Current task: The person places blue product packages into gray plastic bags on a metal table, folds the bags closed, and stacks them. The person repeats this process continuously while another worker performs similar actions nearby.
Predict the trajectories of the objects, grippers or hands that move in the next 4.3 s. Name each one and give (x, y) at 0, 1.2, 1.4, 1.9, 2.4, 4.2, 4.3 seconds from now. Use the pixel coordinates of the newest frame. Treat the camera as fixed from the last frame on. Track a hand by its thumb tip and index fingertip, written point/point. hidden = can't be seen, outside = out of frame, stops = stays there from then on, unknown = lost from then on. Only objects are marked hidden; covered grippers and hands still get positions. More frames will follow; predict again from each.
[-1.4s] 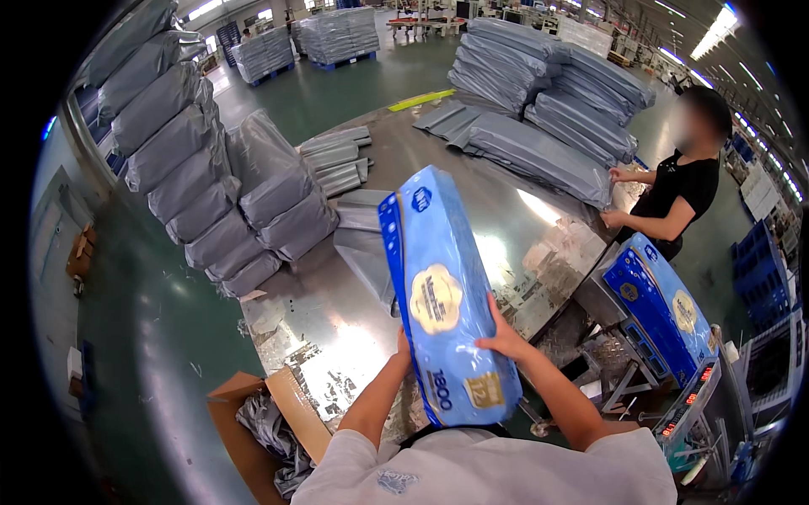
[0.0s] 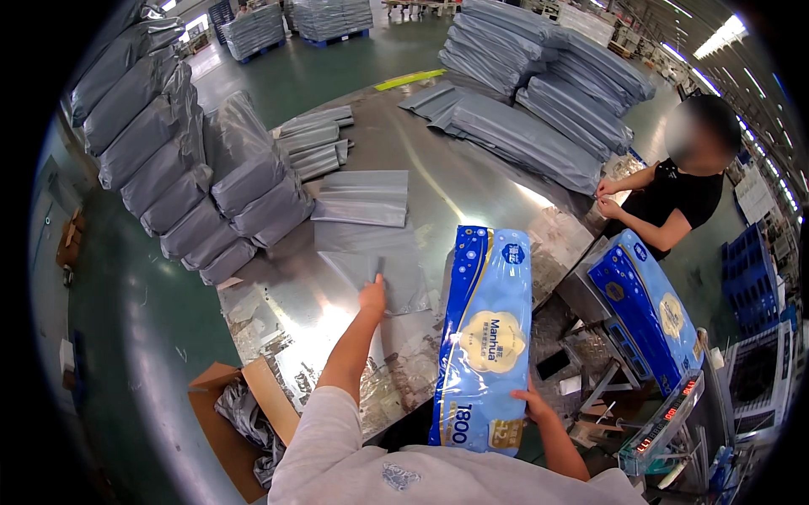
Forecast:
blue tissue package: (484, 338) (402, 381) (403, 387) (408, 384) (408, 386) hidden hidden
gray plastic bag: (369, 240) (362, 239) (364, 237) (361, 235) (375, 243) (383, 301) (384, 299)
left hand: (377, 293)/(377, 281) (337, 304)/(338, 290) (346, 324)/(346, 310) (339, 306)/(337, 298) (341, 321)/(338, 314) (435, 403)/(433, 396) (442, 400)/(440, 393)
right hand: (514, 395)/(520, 367) (464, 428)/(454, 402) (445, 334)/(449, 329) (417, 278)/(418, 278) (429, 302)/(430, 294) (451, 399)/(450, 404) (451, 399)/(448, 404)

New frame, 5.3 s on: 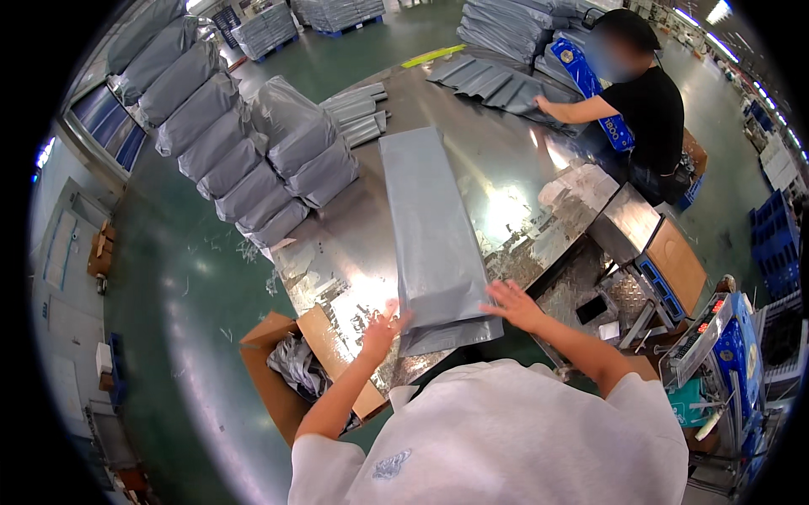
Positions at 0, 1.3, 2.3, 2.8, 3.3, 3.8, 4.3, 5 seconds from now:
gray plastic bag: (434, 237) (402, 160) (285, 106) stops
gray plastic bag: (363, 130) (363, 130) (363, 130) (359, 129) (414, 167) (416, 211) (415, 183) (409, 181)
blue tissue package: (737, 353) (737, 353) (737, 353) (737, 353) (737, 353) (737, 353) (737, 353) (542, 164)
left hand: (381, 331)/(393, 314) (373, 220)/(368, 209) (382, 235)/(365, 229) (378, 241)/(365, 232) (380, 238)/(362, 234) (426, 269)/(417, 246) (432, 246)/(412, 228) (431, 249)/(415, 232)
right hand: (509, 308)/(487, 301) (458, 206)/(448, 204) (383, 148)/(397, 144) (370, 129)/(376, 138) (448, 191)/(438, 187) (463, 178)/(448, 171) (597, 199)/(599, 190) (465, 173)/(460, 166)

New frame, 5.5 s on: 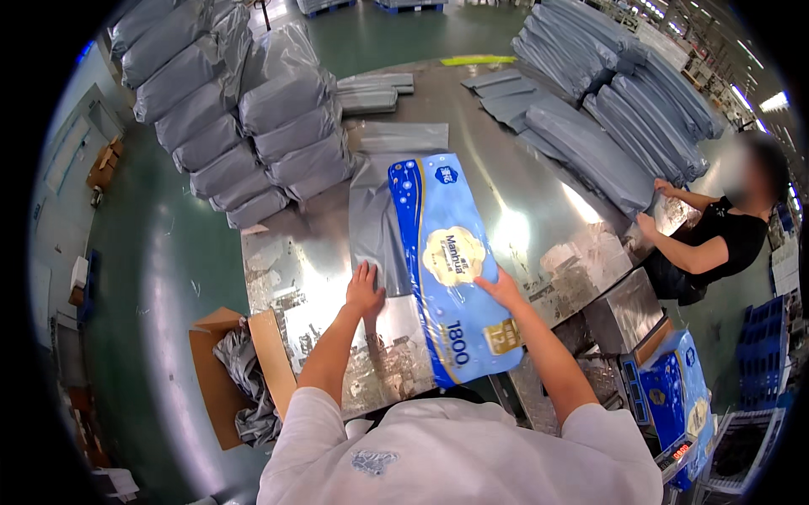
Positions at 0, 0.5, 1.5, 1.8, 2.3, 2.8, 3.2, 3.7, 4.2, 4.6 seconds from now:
gray plastic bag: (382, 202) (402, 180) (412, 189) (422, 193) (424, 215) (414, 195) (408, 251) (408, 283) (410, 283) (405, 271)
blue tissue package: (453, 268) (421, 340) (430, 366) (435, 363) (433, 382) (433, 359) (431, 377) (419, 376) hidden hidden
left hand: (381, 291)/(373, 266) (354, 265)/(350, 245) (372, 265)/(372, 256) (372, 259)/(374, 252) (366, 286)/(364, 280) (372, 277)/(371, 274) (365, 360)/(364, 350) (360, 386)/(360, 381) (370, 399)/(365, 398) (436, 383)/(438, 378)
right hand: (477, 282)/(489, 262) (458, 388)/(470, 351) (455, 257)/(457, 257) (460, 259)/(462, 262) (459, 287)/(460, 286) (457, 288)/(463, 289) (461, 370)/(467, 363) (457, 400)/(459, 407) (463, 404)/(464, 404) (446, 395)/(447, 398)

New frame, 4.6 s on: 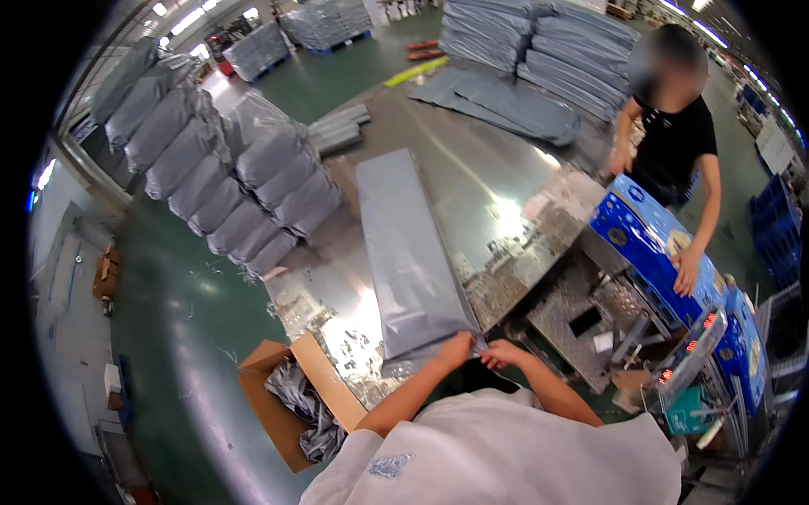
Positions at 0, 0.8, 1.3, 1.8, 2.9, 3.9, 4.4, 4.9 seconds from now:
gray plastic bag: (411, 259) (411, 259) (415, 261) (413, 257) (381, 175) (259, 115) stops
folded bundle of gray plastic bags: (336, 138) (336, 138) (336, 138) (336, 138) (336, 138) (336, 138) (329, 138) (381, 151)
left hand: (469, 345)/(469, 340) (423, 375)/(419, 373) (309, 399)/(306, 396) (385, 355)/(397, 345) (360, 255)/(348, 241) (359, 257)/(343, 252) (357, 259)/(341, 251) (356, 264)/(342, 257)
right hand: (481, 354)/(483, 358) (481, 353)/(476, 359) (509, 350)/(502, 336) (485, 332)/(474, 329) (448, 223)/(439, 213) (372, 155)/(374, 157) (347, 129)/(352, 136) (406, 166)/(413, 163)

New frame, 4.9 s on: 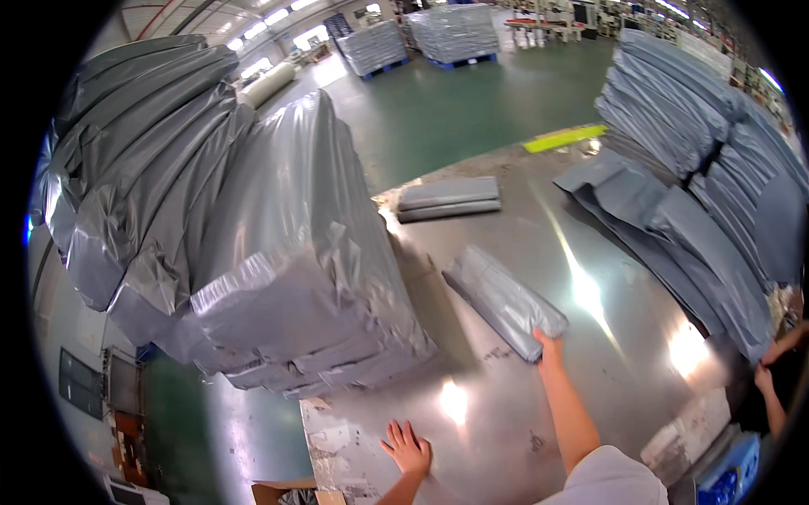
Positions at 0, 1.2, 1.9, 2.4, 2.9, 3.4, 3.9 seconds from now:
folded bundle of gray plastic bags: (506, 300) outside outside outside outside outside outside
left hand: (420, 441)/(406, 425) outside/(498, 501) outside outside/(440, 493) outside/(439, 491) outside/(445, 492) outside/(450, 486)
right hand: (534, 331)/(543, 319) outside (574, 494)/(580, 488) outside outside/(486, 499) outside (475, 504)/(469, 499)

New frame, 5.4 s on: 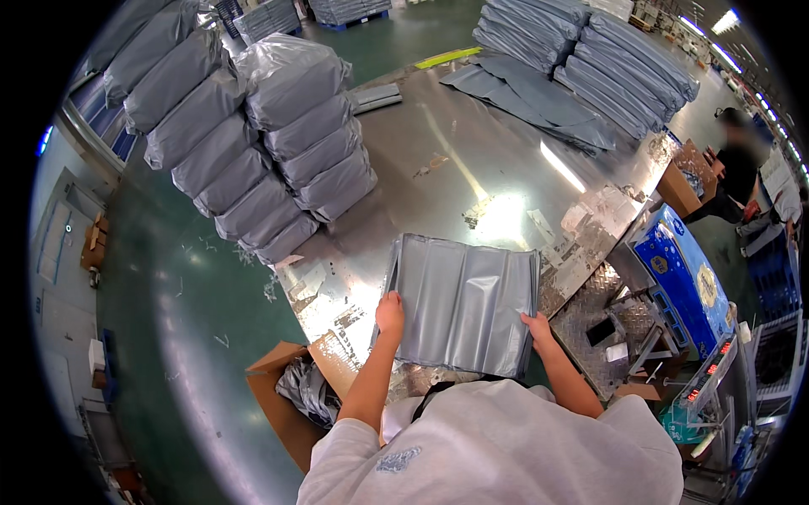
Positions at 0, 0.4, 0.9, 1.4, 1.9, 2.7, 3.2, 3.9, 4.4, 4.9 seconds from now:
folded bundle of gray plastic bags: (460, 304) (461, 304) (444, 303) (460, 305) (459, 305) (449, 303) (450, 303) (450, 304) (460, 303) (476, 308)
left hand: (399, 302)/(397, 299) (404, 302)/(400, 300) (489, 317)/(485, 315) (388, 304)/(380, 298) (401, 307)/(402, 301) (484, 320)/(476, 319) (478, 316)/(474, 318) (469, 312)/(469, 317) (395, 296)/(398, 298) (404, 303)/(371, 292)
right hand: (522, 314)/(520, 311) (523, 314)/(526, 303) (482, 298)/(489, 305) (516, 309)/(517, 311) (516, 311)/(517, 312) (482, 303)/(495, 316) (482, 309)/(496, 320) (485, 309)/(490, 317) (508, 307)/(512, 300) (556, 316)/(567, 307)

